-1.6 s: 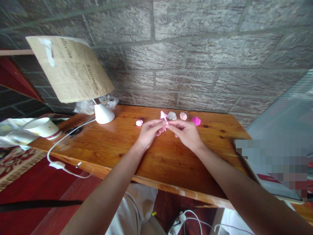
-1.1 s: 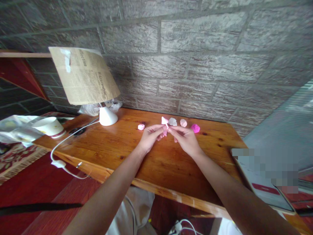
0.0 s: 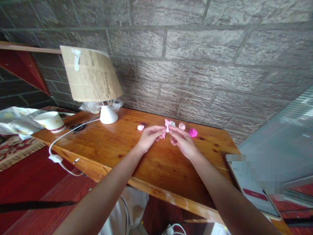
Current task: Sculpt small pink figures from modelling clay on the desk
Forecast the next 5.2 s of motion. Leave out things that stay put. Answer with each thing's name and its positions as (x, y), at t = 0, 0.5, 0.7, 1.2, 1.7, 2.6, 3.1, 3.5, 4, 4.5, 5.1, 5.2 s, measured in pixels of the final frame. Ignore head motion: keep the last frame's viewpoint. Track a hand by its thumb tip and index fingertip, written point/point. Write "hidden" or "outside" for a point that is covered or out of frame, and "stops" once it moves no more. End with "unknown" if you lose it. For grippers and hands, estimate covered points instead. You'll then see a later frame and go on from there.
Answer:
light pink cone-topped figure with stem: (168, 124) (169, 126) (170, 126) (168, 129) (172, 129) (172, 129) (172, 130) (171, 130) (171, 131) stops
left hand: (167, 131)/(167, 130) (167, 133)/(167, 131) (167, 132)/(167, 131) (169, 133)/(167, 132) (171, 134)/(169, 137) (169, 133)/(168, 134) (170, 134)/(168, 135) (169, 132)/(169, 134) (171, 135)/(170, 137) (170, 134)/(169, 133) stops
right hand: (169, 131)/(166, 127) (172, 128)/(170, 126) (168, 133)/(168, 126) (165, 136)/(165, 129) (175, 127)/(175, 126) (175, 127)/(177, 127) (173, 128)/(177, 128) (173, 127)/(175, 127) (172, 128)/(172, 129) stops

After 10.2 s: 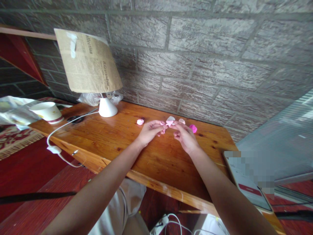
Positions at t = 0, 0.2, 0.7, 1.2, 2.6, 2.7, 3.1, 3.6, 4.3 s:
left hand: (168, 127)/(165, 126) (168, 126)/(164, 126) (169, 128)/(166, 128) (167, 125)/(165, 124) (166, 124)/(165, 124) (167, 124)/(166, 124) (161, 121)/(157, 117) (166, 131)/(163, 123) (169, 132)/(165, 125)
right hand: (173, 121)/(172, 122) (171, 122)/(168, 122) (168, 127)/(168, 123) (166, 129)/(165, 125) (169, 127)/(169, 124) (168, 127)/(168, 125) (169, 126)/(170, 125) stops

